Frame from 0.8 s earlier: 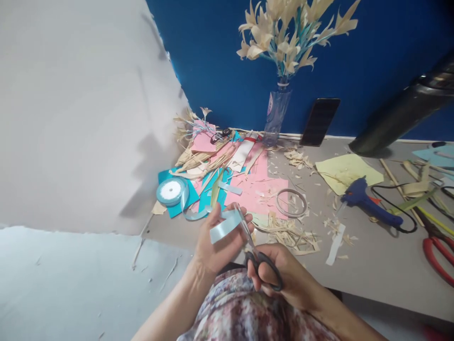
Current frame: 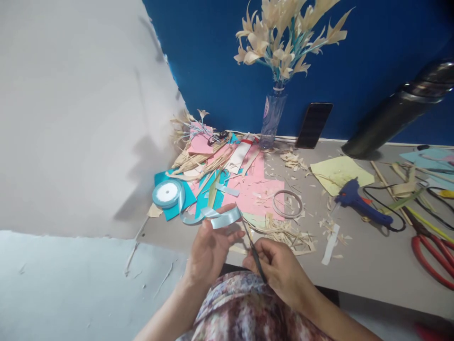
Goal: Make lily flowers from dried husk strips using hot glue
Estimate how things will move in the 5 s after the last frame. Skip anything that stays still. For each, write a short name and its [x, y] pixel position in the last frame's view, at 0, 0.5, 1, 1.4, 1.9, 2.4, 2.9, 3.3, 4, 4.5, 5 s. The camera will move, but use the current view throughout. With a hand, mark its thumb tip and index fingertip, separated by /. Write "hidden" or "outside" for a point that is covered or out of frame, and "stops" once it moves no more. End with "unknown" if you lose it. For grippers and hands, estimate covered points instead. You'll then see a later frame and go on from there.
black-handled scissors: [254, 252] [251, 248] [263, 237] [279, 225] [260, 202] [247, 211] [267, 222] [229, 261] [215, 238] [213, 231] [215, 227]
light blue ribbon strip: [226, 219] [226, 219] [230, 224] [220, 214] [227, 225] [219, 219] [225, 246] [182, 254] [185, 229] [195, 221] [202, 217]
left hand: [214, 217]/[232, 209] [237, 218]/[233, 221] [243, 227]/[238, 228] [232, 216]/[228, 222] [235, 230]/[227, 238] [236, 223]/[230, 217] [222, 229]/[225, 230] [188, 226]/[189, 232] [199, 205]/[193, 219] [205, 203]/[201, 214] [212, 201]/[201, 214]
right hand: [238, 262]/[263, 267] [251, 259]/[245, 270] [273, 242]/[267, 261] [269, 239]/[257, 234] [243, 219]/[247, 212] [235, 226]/[243, 218] [253, 247]/[259, 239] [230, 267]/[228, 294] [226, 228]/[214, 252] [227, 222]/[208, 246] [229, 221]/[208, 241]

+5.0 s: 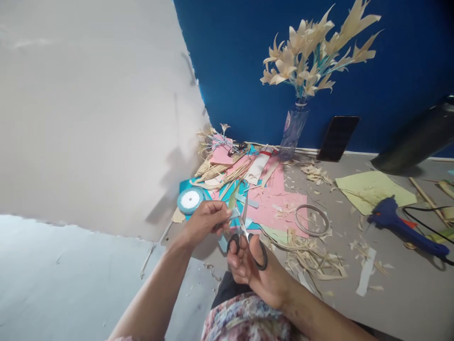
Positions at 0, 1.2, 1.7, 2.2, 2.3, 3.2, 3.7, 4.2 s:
black-handled scissors: [245, 237] [245, 225] [275, 230] [330, 261] [322, 277] [447, 288] [429, 276] [429, 276]
light blue ribbon strip: [227, 225] [233, 219] [196, 191] [225, 224] [275, 269] [306, 205] [311, 202] [306, 217]
left hand: [237, 210]/[225, 223] [234, 217]/[222, 233] [193, 191]/[194, 199] [256, 217]/[249, 222] [302, 253]/[291, 245] [335, 217]/[324, 208] [333, 211]/[322, 215] [319, 202]/[306, 205]
right hand: [256, 233]/[232, 251] [259, 218]/[236, 245] [281, 226]/[263, 247] [322, 285]/[321, 289] [315, 290]/[317, 296] outside [372, 238]/[364, 224] [315, 220]/[320, 227]

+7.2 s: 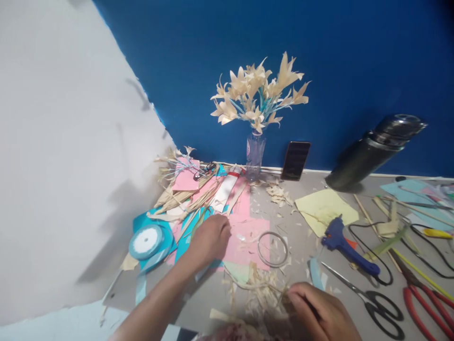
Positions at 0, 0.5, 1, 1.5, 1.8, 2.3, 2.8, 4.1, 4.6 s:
left hand: [227, 227]/[229, 236] [238, 199]/[237, 199] [249, 203]/[244, 196] [240, 205]/[239, 197] [237, 195]/[233, 195] [239, 197]/[237, 198] [234, 206]/[233, 206] [232, 201]/[238, 204] [252, 228]/[254, 228]
right hand: [291, 294]/[291, 311] [296, 293]/[297, 308] [294, 293]/[294, 306] [293, 297]/[293, 310] [291, 292]/[292, 307] [289, 291]/[290, 305] [256, 218]/[256, 221] [334, 175]/[331, 181] [288, 321]/[283, 323]

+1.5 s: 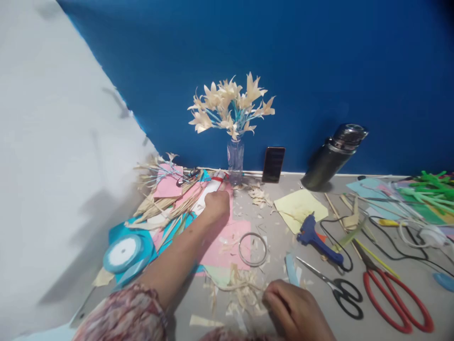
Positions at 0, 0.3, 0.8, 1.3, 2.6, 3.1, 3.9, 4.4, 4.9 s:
light blue ribbon strip: [292, 269] [292, 269] [292, 269] [292, 269] [292, 269] [292, 269] [295, 268] [296, 250] [304, 260]
left hand: [223, 208]/[223, 201] [220, 199]/[217, 199] [222, 201]/[220, 202] [217, 209]/[216, 210] [214, 205]/[220, 208] [224, 228]/[228, 228] [192, 209]/[192, 205] [207, 205]/[208, 203] [207, 191]/[207, 191]
right hand: [269, 292]/[270, 305] [268, 288]/[269, 302] [266, 287]/[267, 301] [236, 220]/[236, 223] [302, 177]/[300, 182] [259, 313]/[256, 316] [300, 282]/[303, 287] [309, 266]/[311, 272] [320, 279]/[321, 280]

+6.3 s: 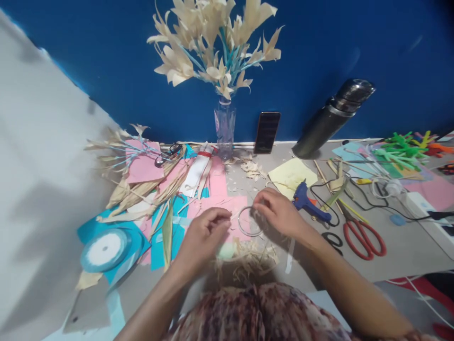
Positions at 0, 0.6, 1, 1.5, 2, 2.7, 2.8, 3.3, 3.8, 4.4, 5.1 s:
light blue ribbon strip: hidden [313, 230] [300, 219] [306, 217] [304, 231] [320, 256] stops
dried husk strip: [336, 182] [336, 182] [336, 182] [336, 182] [336, 182] [336, 182] [339, 182] [366, 173] [376, 167] [347, 153] hidden
left hand: [231, 222]/[233, 219] [254, 232]/[252, 238] [227, 233]/[222, 241] [220, 210]/[218, 218] [221, 216]/[216, 225] [211, 222]/[209, 228] [214, 223]/[212, 228] [223, 214]/[220, 220] [221, 210]/[219, 218] [217, 206]/[216, 215] [219, 203]/[218, 208]
right hand: [256, 205]/[255, 209] [249, 227]/[251, 229] [302, 225]/[302, 221] [313, 228]/[308, 230] [312, 242]/[304, 241] [344, 204]/[338, 205] [346, 190]/[338, 187] [372, 172]/[363, 167] [386, 166]/[380, 163] [345, 154]/[347, 147] unknown

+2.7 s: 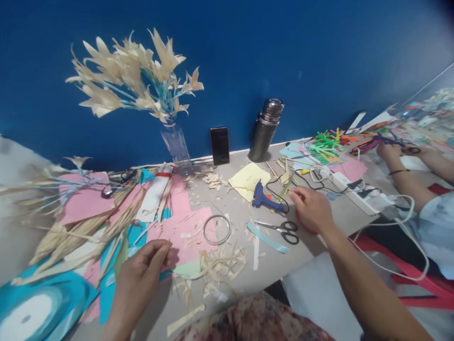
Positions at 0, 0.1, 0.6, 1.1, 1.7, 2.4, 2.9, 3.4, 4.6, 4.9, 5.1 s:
dried husk strip: [285, 176] [286, 177] [303, 166] [306, 161] [288, 154] hidden hidden hidden [209, 230] stops
left hand: [169, 244]/[170, 251] [172, 244]/[173, 250] [181, 232]/[182, 239] [182, 228]/[182, 237] [178, 226]/[180, 236] [181, 222]/[182, 228] [181, 224]/[182, 229] [176, 225]/[179, 229] [211, 238]/[208, 246] [207, 244]/[209, 247] [206, 244]/[208, 250]
right hand: [289, 195]/[287, 197] [290, 183]/[286, 181] [305, 165]/[300, 162] [310, 159]/[307, 157] [286, 154]/[287, 148] unknown

